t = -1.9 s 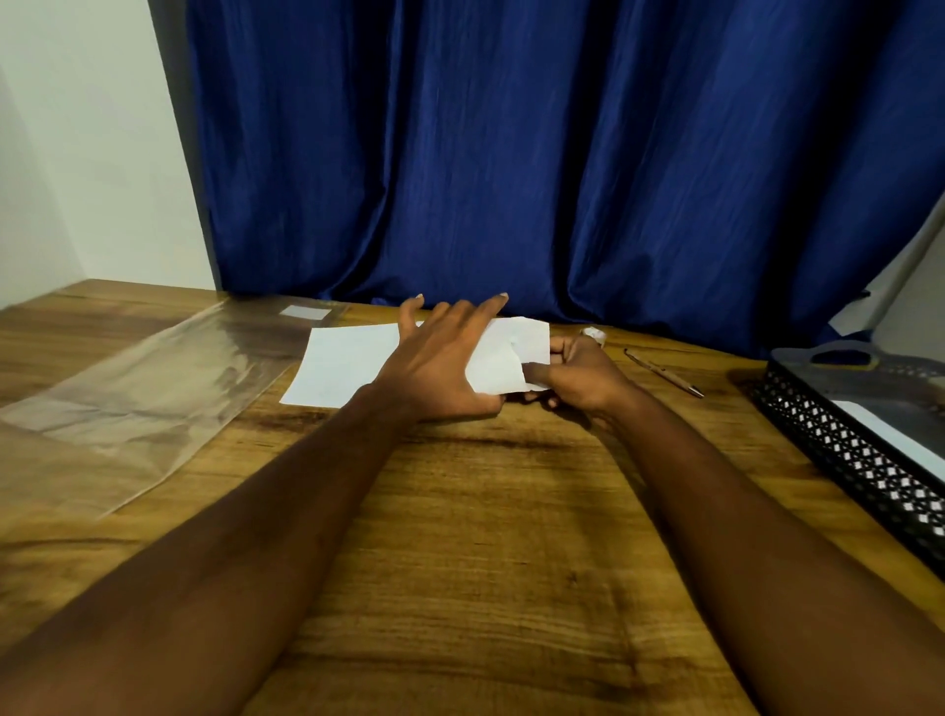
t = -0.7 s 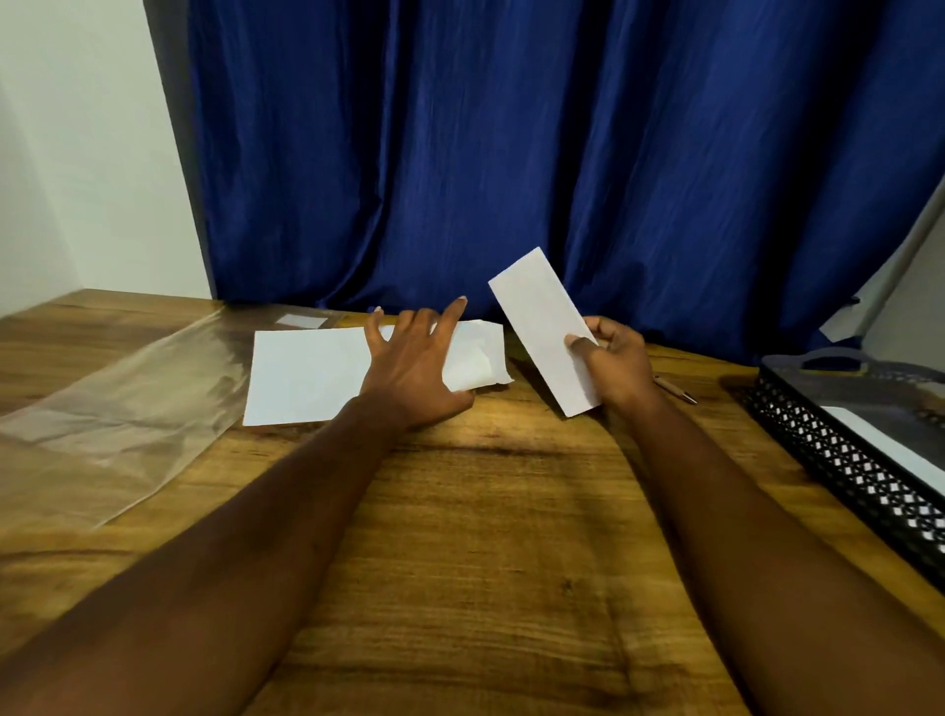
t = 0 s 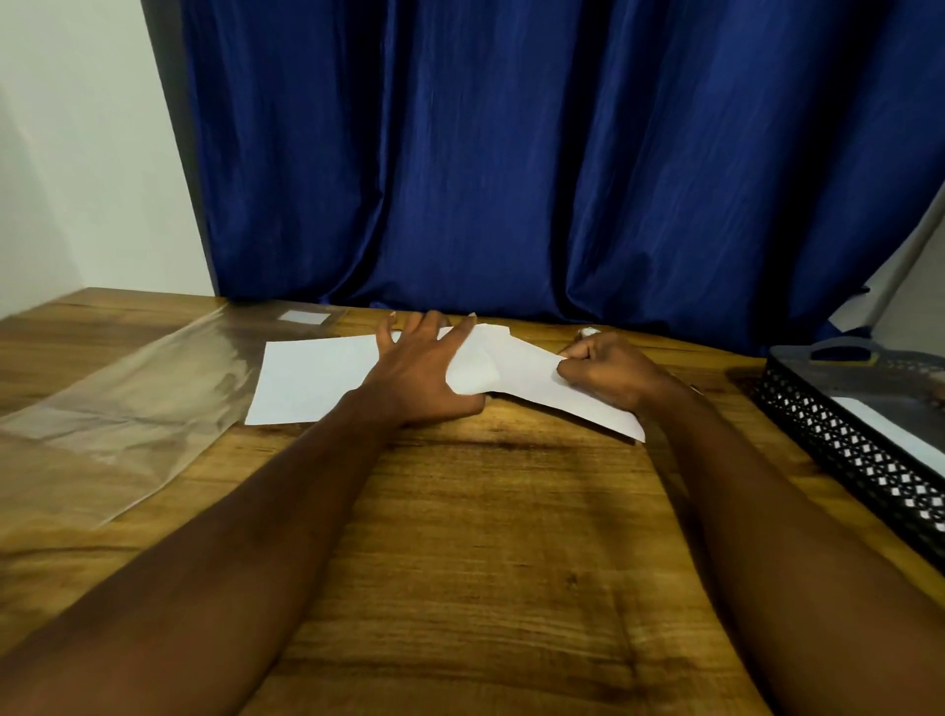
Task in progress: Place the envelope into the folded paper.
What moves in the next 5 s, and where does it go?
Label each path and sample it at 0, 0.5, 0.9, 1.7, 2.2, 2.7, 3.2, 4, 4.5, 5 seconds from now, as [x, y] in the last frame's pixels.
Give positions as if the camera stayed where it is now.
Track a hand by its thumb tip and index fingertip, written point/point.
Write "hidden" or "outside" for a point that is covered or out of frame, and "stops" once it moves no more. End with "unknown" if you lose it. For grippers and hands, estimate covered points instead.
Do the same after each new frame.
white envelope: [372, 371] [382, 374] [383, 381] [370, 385] [376, 381] [371, 378] [373, 376] [384, 376] [385, 376] [386, 390]
folded white paper: [561, 384] [569, 389] [555, 385] [528, 389] [525, 395] [517, 382] [516, 382] hidden hidden hidden
left hand: [488, 394]/[469, 311] [496, 407]/[480, 322] [509, 414]/[484, 334] [447, 328]/[451, 322] [458, 327]/[463, 326] [449, 319]/[459, 319] [452, 319]/[460, 318] [463, 321]/[471, 323] [461, 323]/[471, 326] [481, 363]/[483, 354]
right hand: [557, 370]/[564, 389] [559, 367]/[576, 382] [566, 359]/[576, 381] [544, 356]/[540, 344] [520, 355]/[519, 343] [522, 358]/[522, 348] [513, 378]/[519, 353] [503, 372]/[502, 357] [482, 367]/[495, 346] [507, 383]/[521, 357]

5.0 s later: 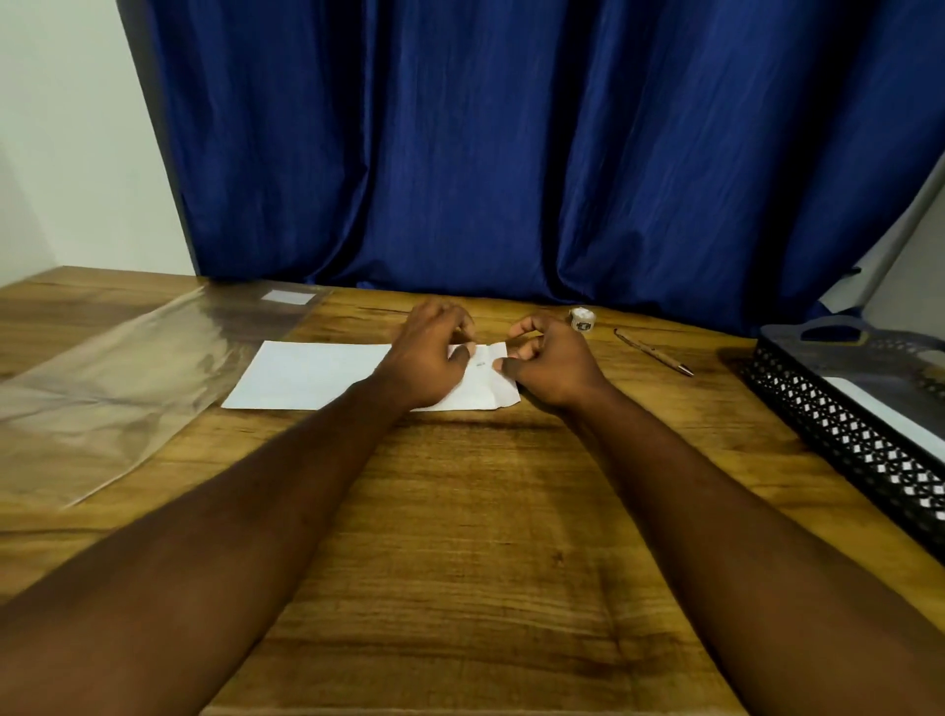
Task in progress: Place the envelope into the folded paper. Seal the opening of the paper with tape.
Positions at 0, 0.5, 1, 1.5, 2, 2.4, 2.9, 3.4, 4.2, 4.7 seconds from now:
white envelope: [372, 372] [369, 374] [368, 375] [359, 375] [357, 376] [359, 375] [357, 376] [357, 368] [451, 349] [444, 368]
left hand: [469, 344]/[471, 335] [459, 355]/[472, 352] [470, 360]/[475, 355] [471, 364]/[478, 354] [456, 358]/[478, 357] [477, 361]/[480, 359] [479, 363]/[444, 350] [479, 344]/[453, 336] [482, 359]/[487, 348] [503, 374]/[487, 366]
right hand: [496, 364]/[510, 337] [500, 370]/[485, 359] [505, 361]/[484, 359] [507, 369]/[483, 365] [490, 356]/[487, 352] [480, 393]/[481, 358] [478, 405]/[485, 341] [476, 404]/[486, 345] [549, 367]/[545, 353] [541, 360]/[530, 360]

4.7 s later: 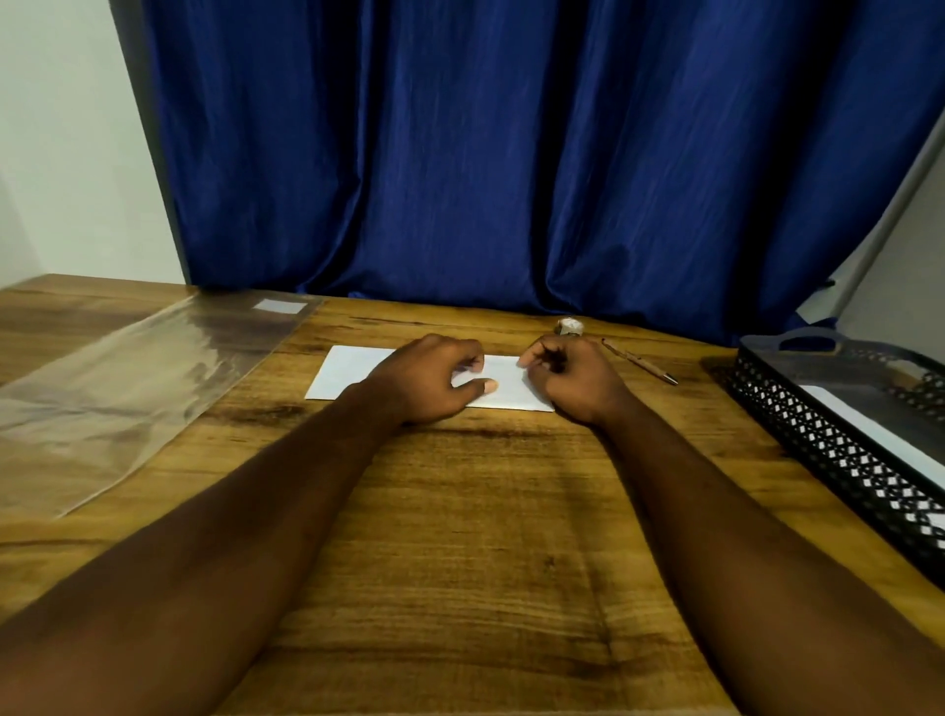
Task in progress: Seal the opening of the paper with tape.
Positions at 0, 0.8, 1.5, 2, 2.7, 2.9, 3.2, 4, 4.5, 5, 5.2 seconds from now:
white envelope: [437, 376] [430, 378] [431, 378] [431, 378] [431, 378] [431, 378] [431, 378] [432, 378] [431, 377] [404, 361] [409, 357]
small roll of printed tape: [570, 328] [559, 327] [481, 309] [473, 324] [468, 341] [465, 338] [459, 331] hidden hidden hidden hidden
stamp-like piece of tape: hidden hidden hidden hidden hidden [484, 337] [495, 309] [555, 328] [557, 323] [531, 296] [515, 285]
left hand: [494, 382]/[479, 374] [497, 367]/[478, 376] [482, 342]/[471, 304] [477, 351]/[469, 314] [474, 359]/[467, 319] [475, 359]/[466, 326] [476, 347]/[452, 331] [491, 369]/[472, 337] [500, 382]/[477, 336] [464, 309]/[459, 300] [448, 293]/[442, 285]
right hand: [531, 368]/[521, 369] [548, 340]/[563, 329] [486, 337]/[480, 325] [512, 336]/[497, 316] [486, 340]/[480, 333] [490, 336]/[484, 334] [509, 307]/[502, 310] [567, 324]/[564, 320] [573, 324]/[570, 320] [530, 306]/[537, 302] [518, 292]/[523, 288]

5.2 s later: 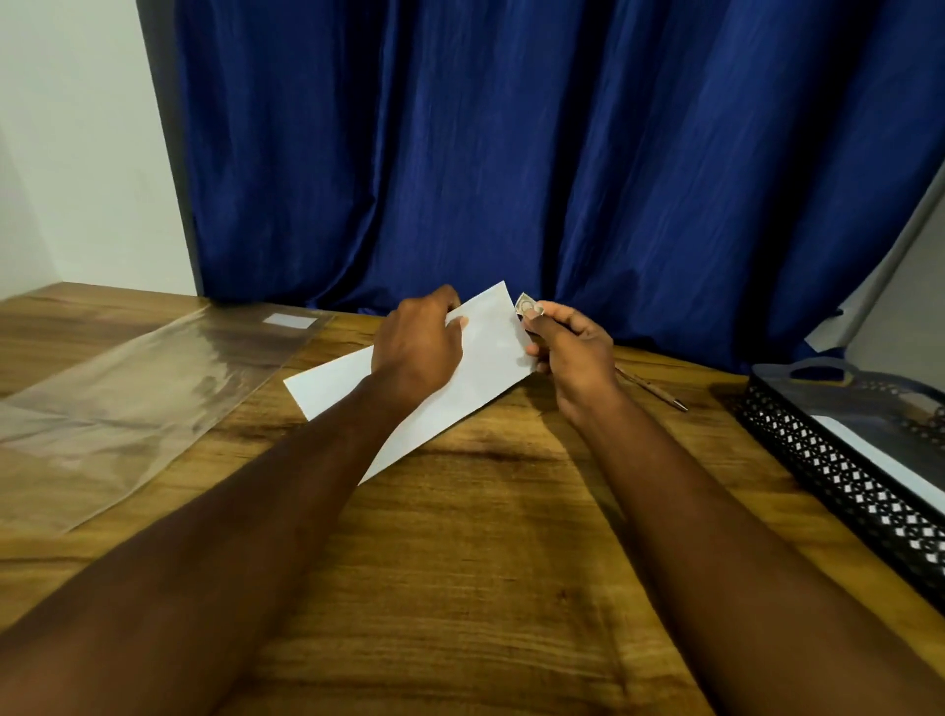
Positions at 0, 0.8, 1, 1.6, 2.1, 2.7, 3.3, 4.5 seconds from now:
white envelope: [419, 376] [417, 393] [417, 394] [418, 393] [411, 393] [398, 398] [384, 392] [470, 344]
stamp-like piece of tape: [527, 307] [502, 322] [502, 322] [503, 322] [496, 324] [494, 329] [492, 338] [538, 363]
left hand: [460, 313]/[454, 305] [487, 313]/[489, 313] [489, 314]/[491, 316] [492, 313]/[482, 322] [481, 310]/[483, 313] [478, 314]/[479, 319] [471, 319]/[474, 326] [446, 328]/[384, 314]
right hand: [530, 314]/[535, 310] [502, 323]/[498, 333] [504, 324]/[499, 332] [499, 325]/[501, 333] [491, 321]/[514, 337] [488, 333]/[491, 346] [485, 340]/[480, 346] [527, 363]/[529, 348]

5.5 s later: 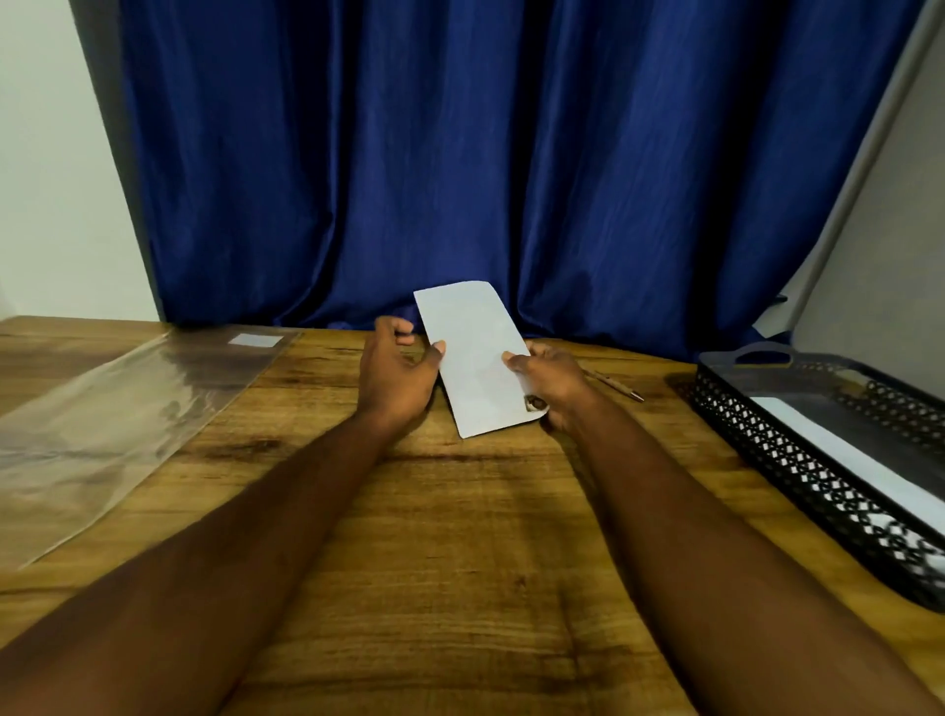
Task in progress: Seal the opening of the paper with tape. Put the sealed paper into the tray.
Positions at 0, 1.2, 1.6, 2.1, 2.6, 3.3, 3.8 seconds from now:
white envelope: [478, 356] [919, 463] [870, 452] stops
small roll of printed tape: [539, 351] [539, 351] [539, 351] [539, 351] [562, 360] [564, 367] [565, 373]
stamp-like piece of tape: [534, 402] outside outside outside hidden hidden hidden
brown pen: [613, 384] [613, 384] [613, 384] [607, 375] [595, 368] [597, 377] [600, 386]
left hand: [440, 341]/[411, 328] [760, 387]/[738, 404] [742, 381]/[718, 396] [549, 358]/[524, 330] [575, 366]/[547, 333] [524, 386]/[488, 367] [319, 400]/[261, 386]
right hand: [505, 357]/[504, 354] [884, 471]/[909, 467] [845, 401]/[864, 384] [610, 385]/[623, 383] [593, 372]/[604, 379] [568, 370]/[569, 380] [437, 406]/[431, 412]

